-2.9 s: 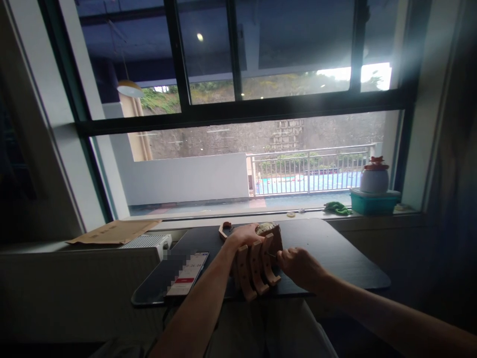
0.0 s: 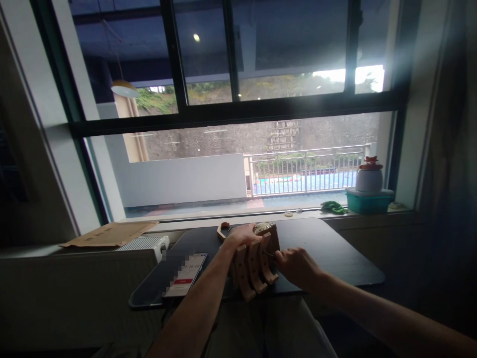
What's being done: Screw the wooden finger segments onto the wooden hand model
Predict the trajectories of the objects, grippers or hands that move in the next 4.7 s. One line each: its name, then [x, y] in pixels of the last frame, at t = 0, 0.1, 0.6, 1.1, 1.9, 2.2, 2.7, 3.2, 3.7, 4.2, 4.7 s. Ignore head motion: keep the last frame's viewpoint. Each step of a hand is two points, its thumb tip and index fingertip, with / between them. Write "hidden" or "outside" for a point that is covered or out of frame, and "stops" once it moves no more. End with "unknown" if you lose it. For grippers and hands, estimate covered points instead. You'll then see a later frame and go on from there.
wooden hand model: [256, 261] [255, 261] [256, 261] [256, 262] [255, 259] [262, 272] stops
black-handled screwdriver: [275, 257] [277, 257] [273, 257] [275, 258] [275, 253] [282, 270] [285, 270] [281, 272] [285, 268] stops
left hand: [259, 237]/[257, 233] [259, 237]/[257, 233] [258, 238]/[256, 233] [259, 238]/[256, 233] [259, 238]/[257, 233] [265, 245]/[262, 239] stops
right hand: [281, 261]/[280, 266] [278, 259]/[280, 265] [281, 262]/[275, 262] [274, 257]/[275, 267] [276, 256]/[270, 258] [288, 277]/[276, 271] [283, 269]/[279, 269] [293, 283]/[275, 273] [283, 268]/[281, 269] [293, 273]/[283, 270] [297, 275]/[285, 267]

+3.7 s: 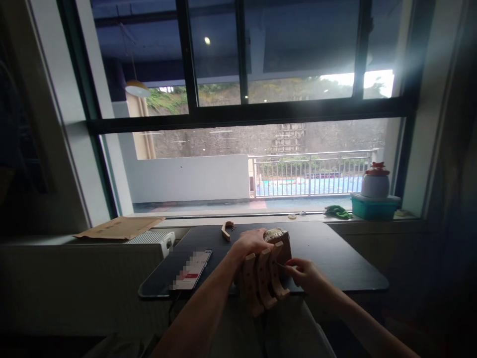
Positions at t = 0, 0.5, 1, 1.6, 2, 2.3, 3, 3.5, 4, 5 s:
right hand: [287, 267]/[284, 268] [297, 272]/[287, 269] [300, 274]/[289, 267] [300, 280]/[291, 269] [295, 283]/[286, 274] [293, 274]/[287, 272] [294, 278]/[283, 271] [296, 277]/[284, 267] [291, 265]/[285, 267] [294, 275]/[287, 267]

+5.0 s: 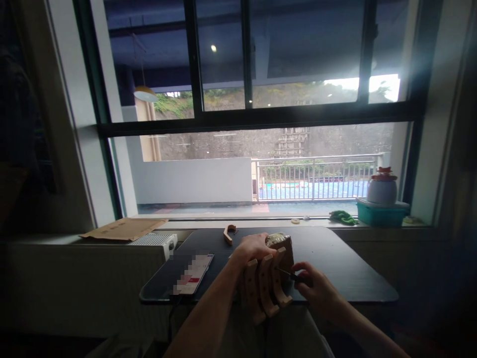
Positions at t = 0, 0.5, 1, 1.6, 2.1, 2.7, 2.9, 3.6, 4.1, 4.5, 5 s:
black-handled screwdriver: [295, 277] [285, 274] [292, 275] [295, 277] [287, 273] [293, 279] [286, 274] [285, 272] [293, 275] [285, 272] [290, 275]
right hand: [297, 282]/[290, 273] [297, 283]/[286, 280] [293, 280]/[285, 268] [294, 278]/[286, 273] [302, 284]/[286, 275] [299, 284]/[287, 272] [298, 284]/[283, 277] [300, 282]/[285, 278] [294, 273]/[290, 273] [299, 283]/[284, 278] [293, 279]/[288, 270]

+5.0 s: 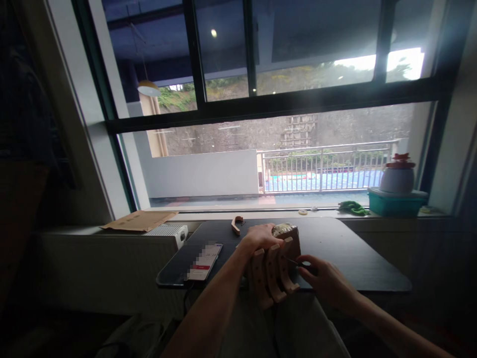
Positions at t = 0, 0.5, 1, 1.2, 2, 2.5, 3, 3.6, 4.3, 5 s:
right hand: [301, 267]/[296, 259] [301, 270]/[291, 266] [306, 271]/[291, 259] [304, 271]/[294, 273] [311, 271]/[294, 263] [303, 260]/[297, 266] [305, 271]/[292, 268] [306, 268]/[293, 257] [300, 264]/[293, 257] [297, 258]/[293, 262]

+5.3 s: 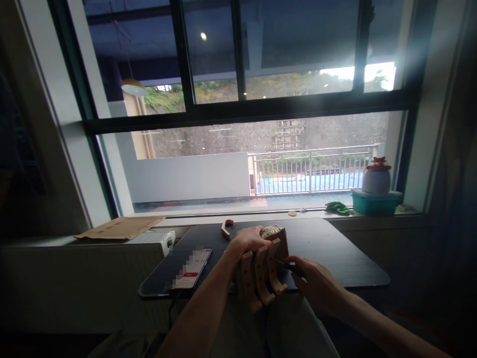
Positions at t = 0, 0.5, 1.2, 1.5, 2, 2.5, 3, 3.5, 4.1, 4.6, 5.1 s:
black-handled screwdriver: [290, 266] [287, 264] [283, 264] [287, 264] [285, 268] [288, 263] [287, 262] [281, 263] [287, 263] [283, 266] [280, 257]
right hand: [296, 273]/[285, 264] [289, 265]/[284, 264] [290, 271]/[280, 269] [287, 264]/[283, 264] [287, 270]/[281, 268] [294, 269]/[282, 259] [289, 263]/[284, 266] [297, 274]/[282, 272] [289, 267]/[283, 263] stops

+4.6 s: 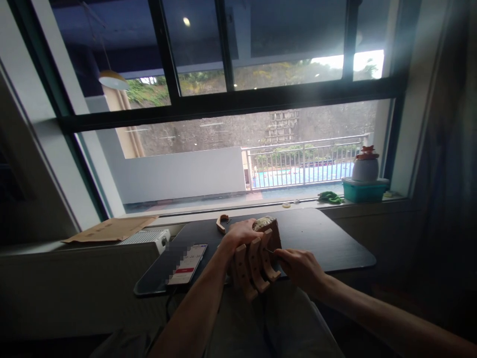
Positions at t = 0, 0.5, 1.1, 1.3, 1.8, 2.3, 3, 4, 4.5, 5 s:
black-handled screwdriver: [277, 256] [273, 247] [272, 251] [273, 252] [277, 252] [271, 250] [272, 249] [282, 250] [288, 239] [287, 228]
right hand: [281, 259]/[273, 256] [283, 258]/[271, 250] [278, 258]/[271, 258] [278, 259]/[270, 260] [276, 254]/[273, 253] [273, 255]/[270, 259] [276, 260]/[269, 261] [283, 254]/[278, 251] [285, 243]/[278, 241] [279, 230]/[275, 231]

